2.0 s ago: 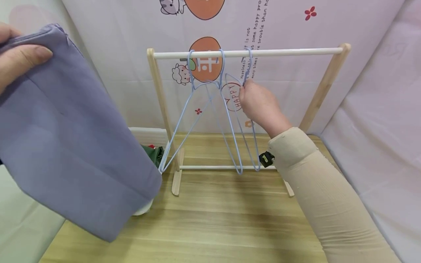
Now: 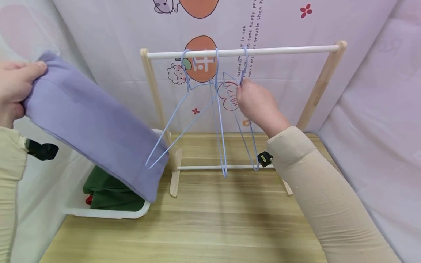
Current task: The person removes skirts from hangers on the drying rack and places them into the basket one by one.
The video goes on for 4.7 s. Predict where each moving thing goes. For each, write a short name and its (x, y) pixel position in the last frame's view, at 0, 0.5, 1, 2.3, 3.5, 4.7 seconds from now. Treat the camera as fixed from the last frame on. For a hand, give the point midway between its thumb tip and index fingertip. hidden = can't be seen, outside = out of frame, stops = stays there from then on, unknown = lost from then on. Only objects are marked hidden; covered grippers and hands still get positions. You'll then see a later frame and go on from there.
purple skirt: hidden (86, 148) (104, 160) (117, 161) (130, 170) hidden

